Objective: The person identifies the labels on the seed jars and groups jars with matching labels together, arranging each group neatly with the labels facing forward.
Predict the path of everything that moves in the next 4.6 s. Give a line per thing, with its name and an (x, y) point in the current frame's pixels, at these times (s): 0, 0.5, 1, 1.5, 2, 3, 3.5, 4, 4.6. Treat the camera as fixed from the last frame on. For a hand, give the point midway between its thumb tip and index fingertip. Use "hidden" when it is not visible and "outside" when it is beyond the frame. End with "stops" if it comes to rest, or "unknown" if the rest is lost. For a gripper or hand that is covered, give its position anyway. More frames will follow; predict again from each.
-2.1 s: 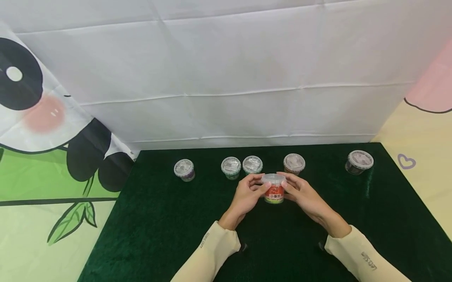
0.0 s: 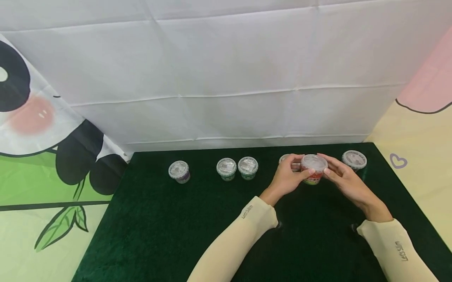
left hand: (302, 162) (306, 163) (308, 162) (306, 160) (303, 158) (320, 168) (332, 170) (345, 171) (341, 168)
right hand: (313, 161) (318, 160) (318, 161) (314, 161) (312, 160) (324, 159) (343, 158) (355, 158) (350, 160)

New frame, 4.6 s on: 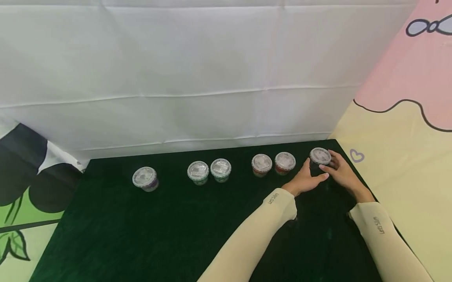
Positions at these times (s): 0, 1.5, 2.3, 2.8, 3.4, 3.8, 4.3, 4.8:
seed jar with purple label: (320, 159) (319, 162) (293, 173) (275, 177) (256, 184) (249, 186) (243, 188) (240, 190)
left hand: (310, 165) (307, 169) (279, 167) (264, 171) (245, 175) (239, 177) (233, 179) (229, 179)
right hand: (317, 157) (318, 159) (291, 168) (275, 170) (255, 174) (248, 174) (242, 176) (240, 178)

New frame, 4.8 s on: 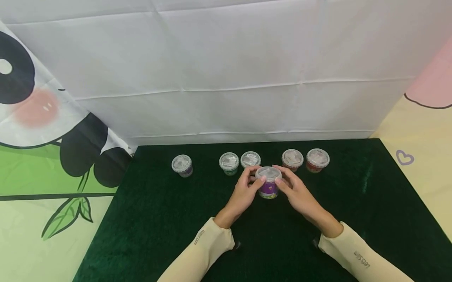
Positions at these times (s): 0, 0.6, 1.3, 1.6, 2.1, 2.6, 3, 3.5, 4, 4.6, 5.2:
seed jar with purple label: (268, 182) (270, 183) (268, 187) (266, 187) (265, 188) (263, 188) (256, 186) (246, 186) (233, 186) (220, 185) (209, 178)
left hand: (257, 172) (258, 173) (256, 176) (256, 177) (255, 177) (252, 178) (246, 177) (235, 177) (221, 179) (209, 179) (199, 175)
right hand: (268, 172) (271, 171) (267, 174) (266, 175) (266, 176) (263, 176) (256, 175) (245, 175) (231, 175) (218, 175) (209, 173)

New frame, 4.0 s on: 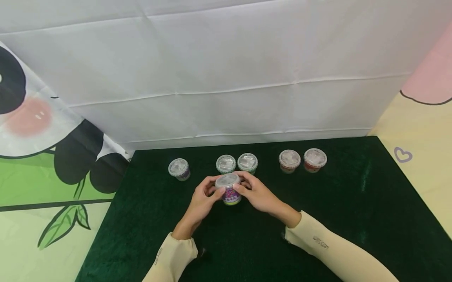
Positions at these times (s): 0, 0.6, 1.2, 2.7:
seed jar with purple label: (230, 189) (217, 188) (206, 181) (199, 169)
left hand: (218, 181) (206, 182) (196, 178) (188, 169)
right hand: (227, 178) (215, 178) (205, 176) (197, 165)

